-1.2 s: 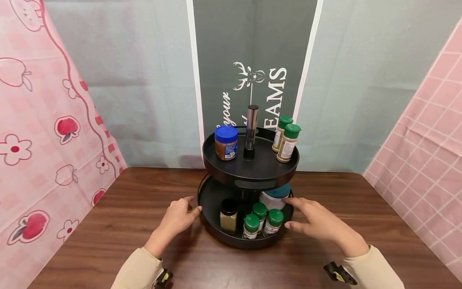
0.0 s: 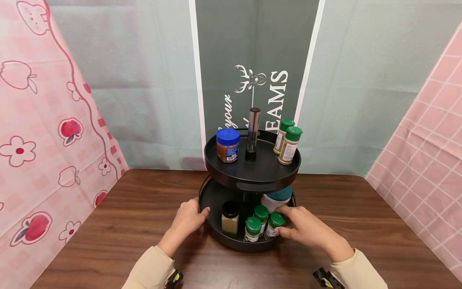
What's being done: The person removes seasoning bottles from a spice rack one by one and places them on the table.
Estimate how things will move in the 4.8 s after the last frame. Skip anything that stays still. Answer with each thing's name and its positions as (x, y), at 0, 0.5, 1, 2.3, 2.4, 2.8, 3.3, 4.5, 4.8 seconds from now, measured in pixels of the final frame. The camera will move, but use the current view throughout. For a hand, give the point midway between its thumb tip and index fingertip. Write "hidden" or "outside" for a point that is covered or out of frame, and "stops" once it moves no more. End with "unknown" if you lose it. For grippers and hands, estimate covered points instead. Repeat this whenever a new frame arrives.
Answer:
green-capped seasoning bottle: (274, 225) (275, 226) (274, 225) (278, 213) (279, 212) (280, 211) (284, 209) (312, 202) (314, 206)
right hand: (279, 226) (279, 226) (279, 225) (283, 211) (283, 210) (284, 208) (289, 207) (320, 198) (322, 202)

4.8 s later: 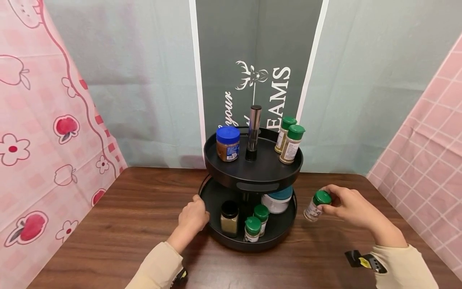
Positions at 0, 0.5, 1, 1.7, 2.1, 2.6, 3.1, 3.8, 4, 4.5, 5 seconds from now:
green-capped seasoning bottle: (316, 206) (319, 211) (321, 217) stops
right hand: (324, 203) (328, 209) (330, 214) (328, 216) (330, 212) (327, 212) (318, 211) (303, 214) (296, 217) (279, 217) (268, 218)

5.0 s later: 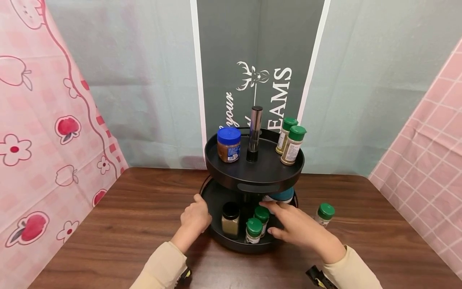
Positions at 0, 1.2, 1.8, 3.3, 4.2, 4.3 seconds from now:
green-capped seasoning bottle: (261, 220) (261, 221) (264, 220) (291, 213) (315, 221) (317, 223)
right hand: (269, 219) (264, 218) (267, 215) (297, 205) (322, 216) (324, 217)

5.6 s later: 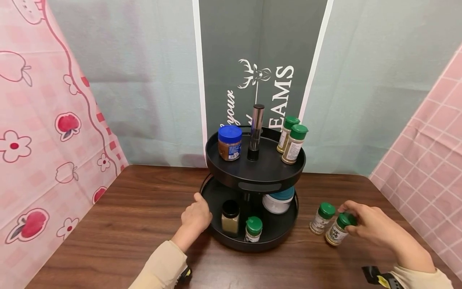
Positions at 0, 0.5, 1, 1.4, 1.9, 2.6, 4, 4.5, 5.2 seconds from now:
right hand: (349, 225) (354, 224) (353, 223) (352, 223) (355, 222) (342, 218) (290, 233) (272, 231) (250, 233)

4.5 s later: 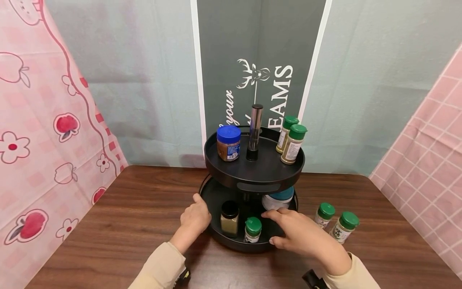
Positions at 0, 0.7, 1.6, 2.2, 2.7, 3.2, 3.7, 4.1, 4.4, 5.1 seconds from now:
green-capped seasoning bottle: (252, 230) (251, 233) (251, 233) (250, 232) (251, 233) (253, 231) (257, 228) (258, 227) (266, 224) (292, 226)
right hand: (271, 231) (249, 233) (249, 237) (249, 234) (250, 235) (253, 231) (256, 224) (257, 223) (267, 220) (294, 221)

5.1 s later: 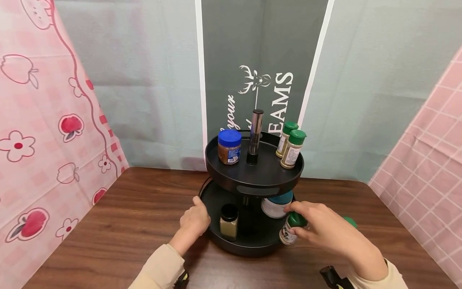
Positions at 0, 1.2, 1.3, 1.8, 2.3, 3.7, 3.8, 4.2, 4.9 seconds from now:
green-capped seasoning bottle: (291, 229) (312, 243) (314, 243) (322, 245) (325, 243) (325, 243) (323, 247) stops
right hand: (293, 224) (315, 241) (318, 242) (324, 243) (329, 240) (326, 235) (325, 233) (313, 228) (282, 223)

